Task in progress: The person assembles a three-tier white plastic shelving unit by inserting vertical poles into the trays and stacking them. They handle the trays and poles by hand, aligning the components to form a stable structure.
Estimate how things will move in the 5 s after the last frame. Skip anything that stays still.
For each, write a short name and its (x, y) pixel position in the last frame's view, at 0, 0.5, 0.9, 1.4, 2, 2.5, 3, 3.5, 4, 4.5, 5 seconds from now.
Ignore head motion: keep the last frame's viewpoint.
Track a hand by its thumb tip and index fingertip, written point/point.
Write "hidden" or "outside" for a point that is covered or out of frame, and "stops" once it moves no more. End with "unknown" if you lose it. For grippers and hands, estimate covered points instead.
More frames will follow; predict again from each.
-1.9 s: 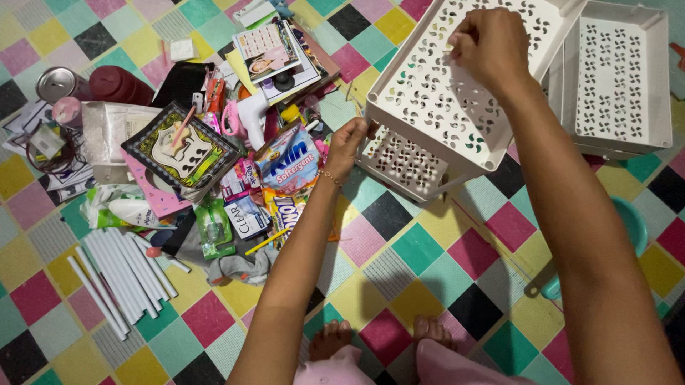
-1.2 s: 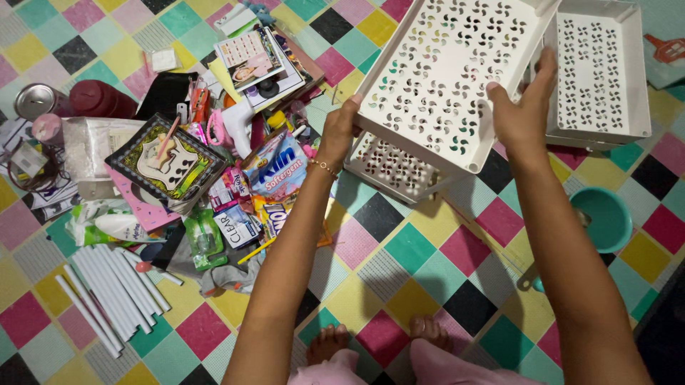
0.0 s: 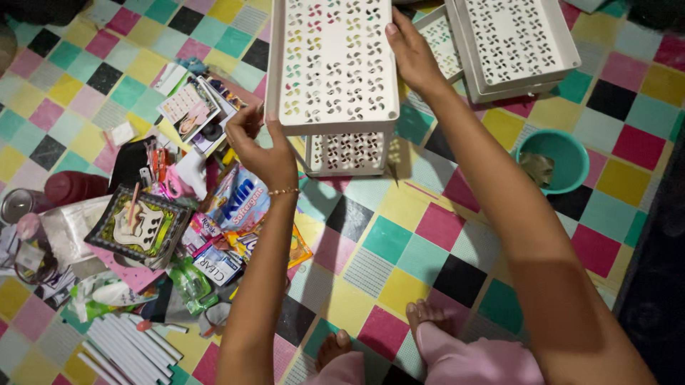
white perforated tray: (512, 34) (512, 34) (512, 34) (521, 55) (529, 48) (520, 33) (545, 18) (495, 31) (517, 26) (514, 30) (492, 46)
left hand: (271, 115)/(256, 114) (449, 141)/(453, 122) (475, 128)/(472, 109) (482, 112)/(479, 98) (476, 106)/(471, 96) (471, 113)/(469, 100) (489, 135)/(490, 115) (341, 135)/(335, 118) (326, 133)/(324, 120) (480, 147)/(475, 101) (464, 147)/(458, 107)
right hand: (389, 30)/(386, 5) (440, 46)/(439, 36) (524, 71)/(527, 55) (523, 96)/(517, 76) (527, 88)/(520, 76) (521, 76)/(510, 67) (530, 107)/(526, 94) (496, 131)/(483, 129) (512, 102)/(504, 103) (508, 95)/(498, 86) (484, 101)/(479, 96)

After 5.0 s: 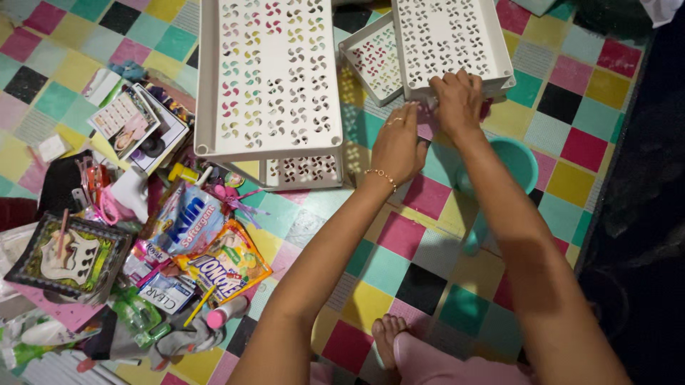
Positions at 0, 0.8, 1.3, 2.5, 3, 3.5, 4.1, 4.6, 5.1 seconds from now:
white perforated tray: (447, 37) (453, 49) (430, 62) stops
left hand: (420, 144)/(411, 103) (407, 145)/(401, 110) (406, 151)/(403, 115) (282, 267)/(268, 235) (219, 306)/(191, 280) (154, 357)/(124, 340) outside outside outside
right hand: (440, 94)/(434, 89) (447, 105)/(440, 96) (423, 110)/(418, 91) (315, 245)/(306, 227) (233, 295)/(217, 284) (161, 345)/(142, 339) outside outside outside

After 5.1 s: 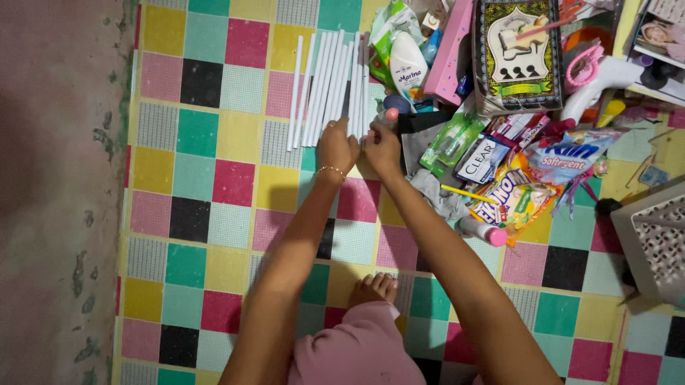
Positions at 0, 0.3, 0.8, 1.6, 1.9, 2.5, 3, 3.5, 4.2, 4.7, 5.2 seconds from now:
white tiered shelving unit: (655, 241) (655, 241) (655, 241) (655, 241) (655, 241) (655, 241) (655, 241) outside outside outside outside
bunch of white poles: (358, 88) (359, 84) (362, 83) (451, 20) outside outside outside outside outside outside outside
white plastic pole: hidden hidden hidden (468, 38) outside outside outside outside outside outside outside
left hand: (351, 136)/(346, 119) (359, 126)/(351, 123) (369, 120)/(351, 120) (439, 101)/(441, 95) (629, 138)/(626, 136) outside outside outside outside outside outside
right hand: (368, 136)/(372, 126) (363, 132)/(370, 127) (363, 131)/(363, 125) (446, 134)/(445, 121) outside outside outside outside outside outside outside

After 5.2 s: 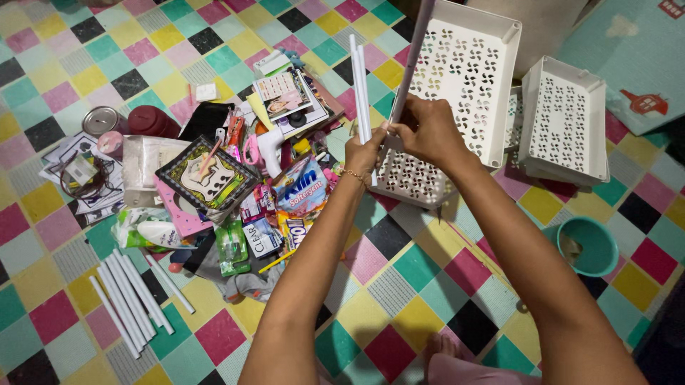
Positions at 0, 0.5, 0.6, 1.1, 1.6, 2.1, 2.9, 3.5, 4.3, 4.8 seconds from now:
white tiered shelving unit: (460, 86) (459, 85) (458, 85) (462, 86) (467, 98) (477, 88) (474, 89) (471, 85) (475, 88) (468, 86)
white plastic pole: (413, 59) (427, 60) (426, 58) (431, 56) (432, 56) (436, 45) (439, 35) (430, 43) (432, 47) (432, 38)
left hand: (387, 125)/(389, 134) (386, 125)/(385, 133) (386, 125)/(384, 134) (387, 122)/(383, 134) (385, 124)/(381, 133) (393, 134)/(396, 127) stops
right hand: (395, 126)/(395, 108) (407, 129)/(390, 104) (404, 130)/(392, 106) (396, 125)/(398, 112) (390, 123)/(394, 113) (394, 122)/(388, 107) (392, 112)/(398, 107) (395, 114)/(386, 99) (393, 107)/(394, 100) (390, 113)/(389, 99)

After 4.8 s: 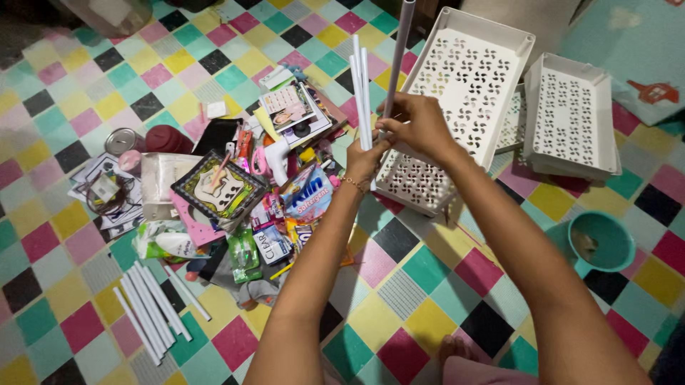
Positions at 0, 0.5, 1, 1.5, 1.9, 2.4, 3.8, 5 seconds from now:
white tiered shelving unit: (462, 91) (465, 87) (466, 88) (457, 85) (455, 86) (453, 90) (448, 102) (448, 97)
bunch of white poles: (361, 96) (359, 90) (363, 86) (357, 86) (341, 83) (326, 73) (370, 77) (349, 96)
white plastic pole: (398, 59) (400, 60) (396, 63) (335, 55) stops
left hand: (389, 141)/(386, 129) (395, 137)/(389, 128) (393, 136)/(389, 126) (393, 129)/(386, 122) (385, 121)/(375, 115) (363, 110)/(359, 113) (374, 124)/(387, 129) (363, 129)/(371, 140)
right hand: (381, 123)/(380, 109) (387, 116)/(384, 106) (386, 112)/(386, 104) (471, 126)/(438, 115) (487, 145)/(472, 138) (454, 151)/(453, 142) (408, 72)/(406, 70) (392, 133)/(390, 120)

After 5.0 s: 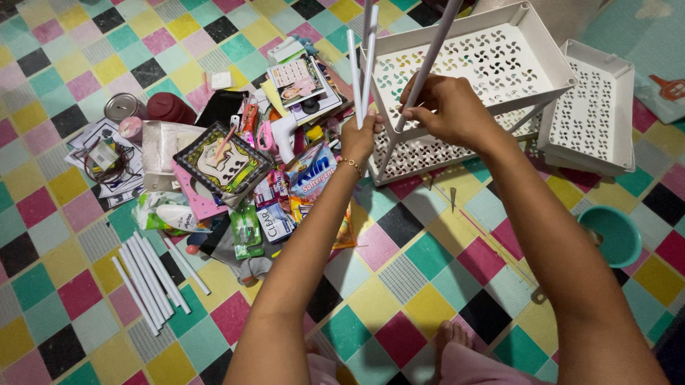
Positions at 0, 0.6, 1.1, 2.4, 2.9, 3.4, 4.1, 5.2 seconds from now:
bunch of white poles: (362, 75) (365, 73) (364, 74) (371, 76) (370, 80) (372, 71) (371, 66) (348, 55)
white plastic pole: (430, 59) (426, 59) (423, 59) (420, 62) (426, 62) (417, 59) stops
left hand: (374, 111)/(381, 122) (387, 106)/(384, 132) (389, 108)/(385, 126) (386, 107)/(384, 129) (388, 105)/(388, 115) (385, 100)/(381, 125) (387, 101)/(384, 124) (362, 92)/(376, 95)
right hand: (407, 115)/(405, 101) (403, 118)/(399, 108) (401, 123)/(401, 112) (401, 115)/(395, 101) (397, 113)/(395, 102) (393, 110)/(394, 95) (502, 122)/(510, 108) (461, 113)/(481, 116)

